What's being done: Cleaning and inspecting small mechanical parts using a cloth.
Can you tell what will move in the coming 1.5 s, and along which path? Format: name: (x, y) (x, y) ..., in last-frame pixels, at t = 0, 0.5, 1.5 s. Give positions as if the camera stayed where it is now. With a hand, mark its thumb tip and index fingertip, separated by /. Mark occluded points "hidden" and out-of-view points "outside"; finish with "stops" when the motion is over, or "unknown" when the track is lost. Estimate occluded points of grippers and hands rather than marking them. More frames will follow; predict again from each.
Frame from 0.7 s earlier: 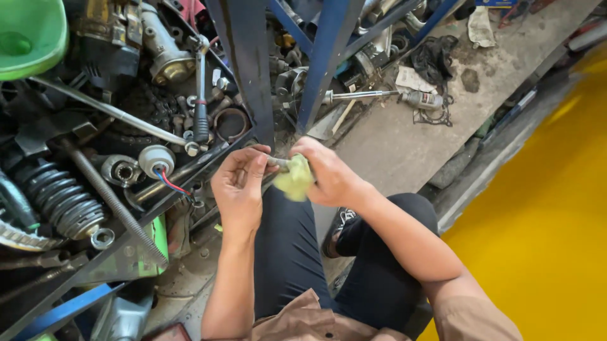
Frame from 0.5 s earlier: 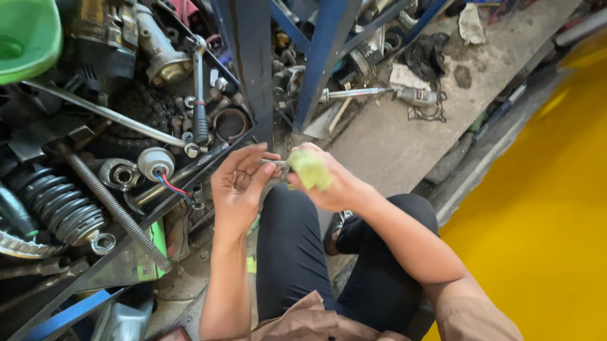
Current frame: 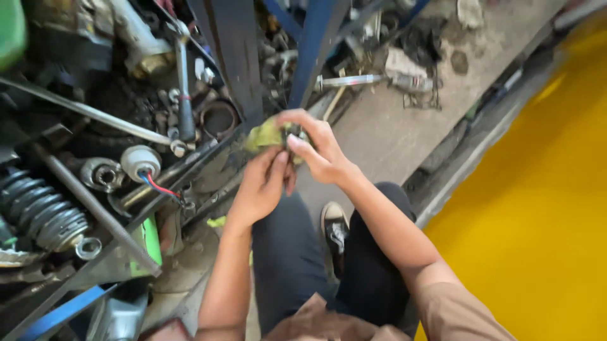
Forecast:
yellow-green cloth: (268, 135) (287, 191) outside
small metal shaft with round head: (290, 135) (291, 209) outside
left hand: (285, 156)/(291, 161) (274, 213)/(293, 212) outside
right hand: (292, 138)/(282, 124) (305, 218)/(296, 180) outside

